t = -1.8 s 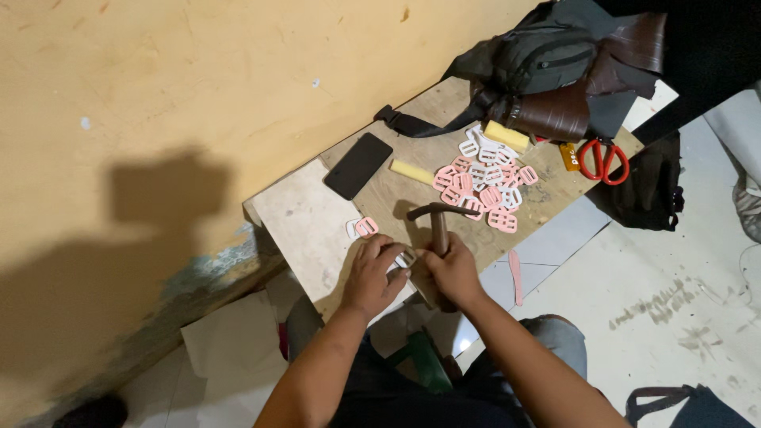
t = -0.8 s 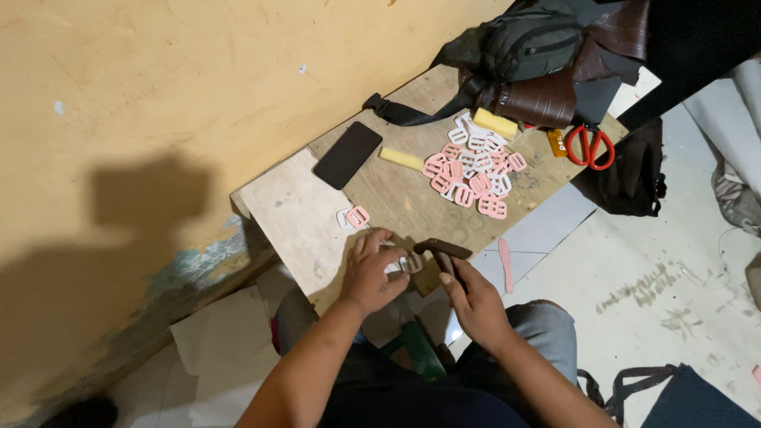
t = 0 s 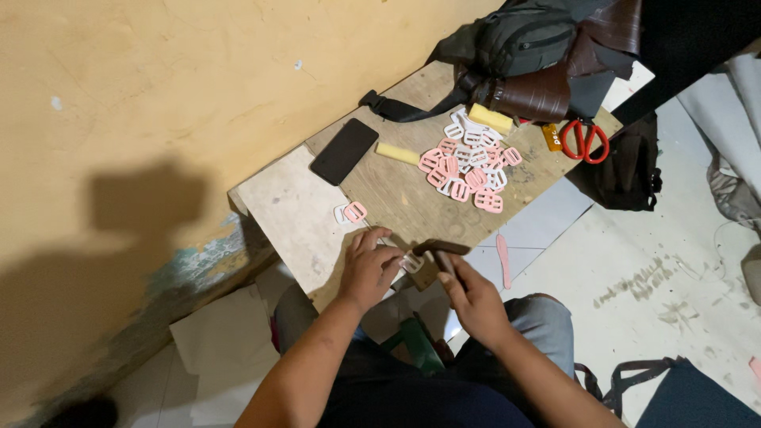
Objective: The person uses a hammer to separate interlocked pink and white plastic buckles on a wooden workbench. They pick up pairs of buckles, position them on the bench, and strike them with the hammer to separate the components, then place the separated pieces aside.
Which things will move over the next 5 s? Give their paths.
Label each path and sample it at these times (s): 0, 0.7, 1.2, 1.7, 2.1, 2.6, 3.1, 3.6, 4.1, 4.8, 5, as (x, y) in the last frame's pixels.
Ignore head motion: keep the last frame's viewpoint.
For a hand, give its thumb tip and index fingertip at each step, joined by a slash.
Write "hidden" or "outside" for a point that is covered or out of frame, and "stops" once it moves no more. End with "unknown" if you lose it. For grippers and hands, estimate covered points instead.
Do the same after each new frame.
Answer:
hammer with wooden handle: (445, 259) (456, 259) (444, 269) (443, 279) (431, 270) (436, 259) (444, 264) (457, 251) (452, 253) (457, 254) (460, 268)
pink and white plastic buckle: (409, 264) (414, 263) (406, 266) (411, 259) (406, 260) (417, 261) (413, 261) (383, 230) (363, 208) stops
pink and white plastic buckle: (459, 190) (459, 190) (459, 190) (459, 190) (459, 190) (459, 190) (459, 190) (459, 190) (459, 190) (422, 230) (423, 258)
left hand: (403, 266)/(402, 253) (410, 253)/(407, 245) (409, 277)/(405, 258) (403, 273)/(408, 251) (404, 276)/(402, 247) (406, 289)/(406, 266) (409, 282)/(412, 270) (385, 243)/(379, 234) (434, 203)/(448, 186) (415, 244)/(413, 228) (414, 275)/(414, 262)
right hand: (443, 279)/(445, 258) (457, 284)/(462, 255) (449, 294)/(452, 270) (446, 301)/(448, 276) (441, 297)/(442, 268) (440, 286)/(443, 258) (450, 292)/(455, 266) (459, 278)/(463, 249) (453, 281)/(459, 251) (457, 283)/(464, 252) (460, 296)/(471, 263)

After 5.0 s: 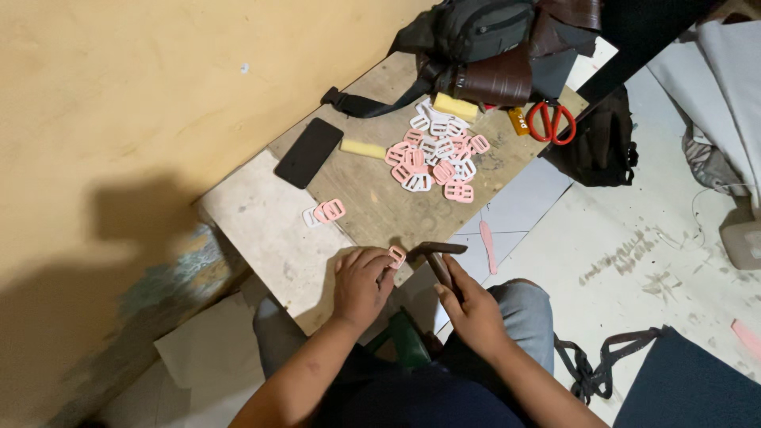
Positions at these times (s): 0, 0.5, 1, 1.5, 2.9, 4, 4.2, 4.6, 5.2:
hammer with wooden handle: (438, 262) (425, 268) (417, 266) (416, 263) (423, 279) (424, 270) stops
pink and white plastic buckle: (396, 256) (393, 265) (388, 262) (389, 266) (391, 273) (388, 275) (387, 276) (388, 265) (388, 269)
right hand: (439, 290)/(448, 256) (431, 297)/(437, 268) (427, 293)/(428, 261) (423, 287)/(426, 256) (429, 302)/(432, 282) (427, 294)/(432, 266) stops

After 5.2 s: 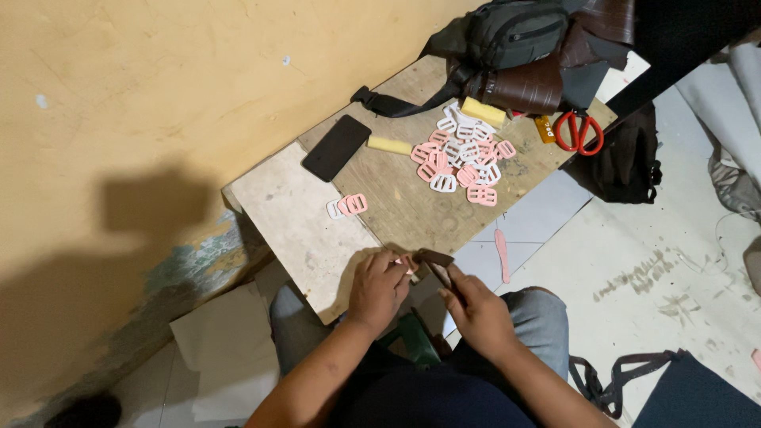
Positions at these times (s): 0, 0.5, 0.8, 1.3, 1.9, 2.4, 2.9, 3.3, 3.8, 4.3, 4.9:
hammer with wooden handle: (439, 267) (430, 259) (431, 257) (457, 258) (439, 278) (448, 262) (434, 277) (446, 254) (460, 259) (441, 273) (447, 244)
pink and white plastic buckle: (407, 265) (410, 264) (411, 262) (410, 262) (409, 253) (411, 268) (407, 259) (408, 259) (406, 259) (406, 264) (365, 206)
left hand: (406, 279)/(406, 267) (402, 277)/(406, 268) (402, 279)/(408, 270) (401, 269)/(406, 258) (404, 258)/(402, 252) (402, 264)/(409, 256) (410, 286)/(397, 252) (413, 285)/(406, 265) (403, 257)/(404, 252) (399, 279)/(404, 271) (359, 217)/(360, 211)
right hand: (444, 297)/(451, 270) (438, 288)/(445, 259) (434, 285)/(438, 255) (452, 288)/(460, 256) (442, 300)/(447, 278) (447, 291)/(455, 261) (440, 303)/(444, 279) (446, 284)/(452, 254) (457, 289)/(464, 259) (444, 296)/(452, 269) (450, 274)/(458, 239)

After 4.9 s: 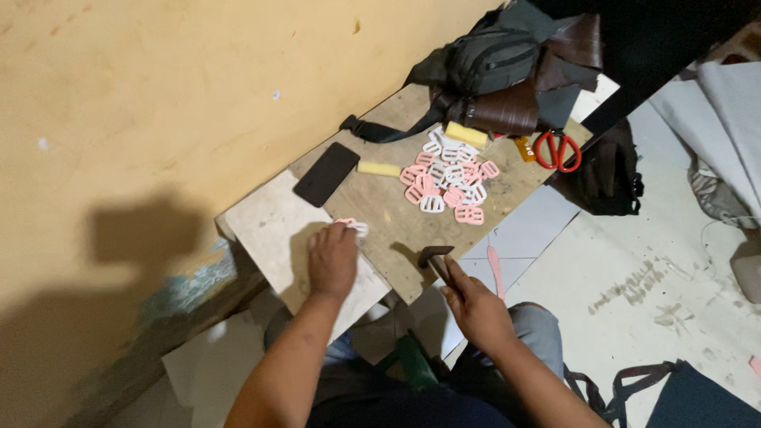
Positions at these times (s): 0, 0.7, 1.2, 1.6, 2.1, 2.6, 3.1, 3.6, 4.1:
hammer with wooden handle: (439, 263) (435, 266) (437, 261) (439, 260) (421, 282) (427, 287) (433, 272) (429, 294) (429, 282)
pink and white plastic buckle: (357, 228) (342, 216) stops
pink and white plastic buckle: hidden hidden (399, 251) (397, 273) (392, 281) (402, 285) (401, 282) (402, 281) (404, 288)
left hand: (352, 239)/(353, 233) (409, 206)/(424, 190) (403, 252)/(395, 242) (400, 288)/(397, 262) (399, 292)/(394, 270) (396, 293)/(395, 270) (399, 284)/(400, 271) (397, 280)/(392, 275) (398, 279)/(394, 274)
right hand: (444, 292)/(449, 257) (439, 295)/(445, 260) (441, 292)/(447, 256) (441, 292)/(449, 257) (429, 309)/(434, 277) (433, 313)/(437, 284) (435, 301)/(441, 267) (439, 320)/(444, 295) (436, 312)/(440, 280)

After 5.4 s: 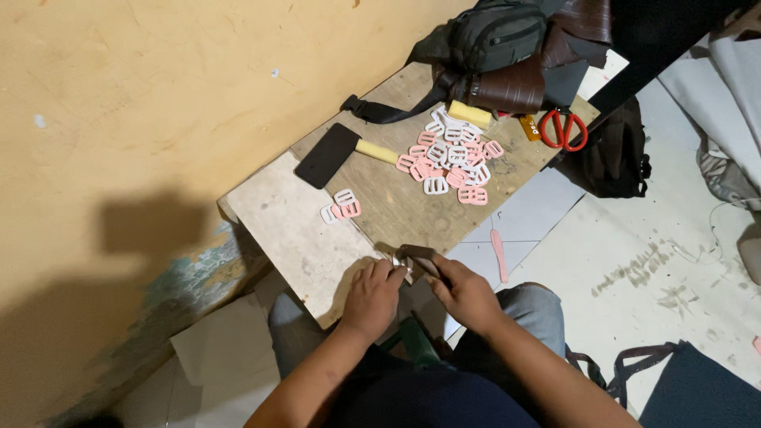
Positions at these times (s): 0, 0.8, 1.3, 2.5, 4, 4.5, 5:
hammer with wooden handle: (422, 260) (431, 275) (440, 249) (443, 228) (441, 238) (438, 275) (434, 264)
pink and white plastic buckle: (401, 264) (406, 254) (407, 258) (368, 220) stops
pink and white plastic buckle: hidden hidden hidden hidden (405, 258) (404, 260) (406, 273)
white plastic buckle: (436, 185) (436, 185) (436, 185) (435, 194) (426, 214) stops
left hand: (394, 285)/(403, 269) (402, 273)/(398, 247) (405, 272)/(397, 245) (420, 205)/(435, 195) (402, 267)/(401, 249) (403, 274)/(395, 243) (402, 278)/(399, 266)
right hand: (431, 281)/(436, 253) (438, 292)/(442, 267) (443, 275)/(450, 242) (455, 257)/(456, 223) (449, 269)/(453, 234) (444, 296)/(448, 270) (442, 292)/(446, 264)

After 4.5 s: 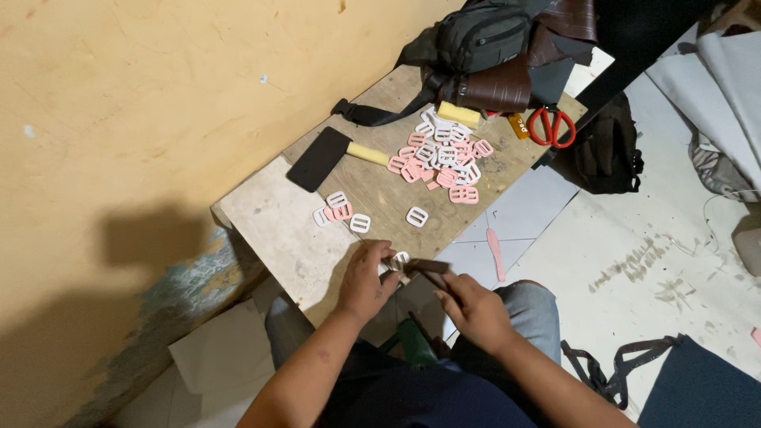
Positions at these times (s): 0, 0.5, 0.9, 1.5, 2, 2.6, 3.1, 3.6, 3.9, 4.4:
hammer with wooden handle: (433, 275) (429, 264) (427, 266) (429, 267) (426, 259) (428, 276) (425, 258) (430, 273) (431, 268) (441, 266)
left hand: (398, 275)/(389, 244) (397, 278)/(394, 267) (397, 277)/(395, 269) (398, 279)/(389, 265) (399, 278)/(389, 263) (400, 284)/(391, 259) (400, 284)/(394, 267) (392, 282)/(396, 270) (397, 284)/(394, 272) (392, 263)/(391, 258)
right hand: (439, 295)/(442, 269) (437, 291)/(440, 263) (436, 291)/(439, 262) (434, 290)/(438, 265) (434, 283)/(438, 258) (433, 298)/(433, 271) (429, 282)/(434, 257) (436, 292)/(440, 270) (438, 291)/(442, 266) (445, 291)/(448, 266)

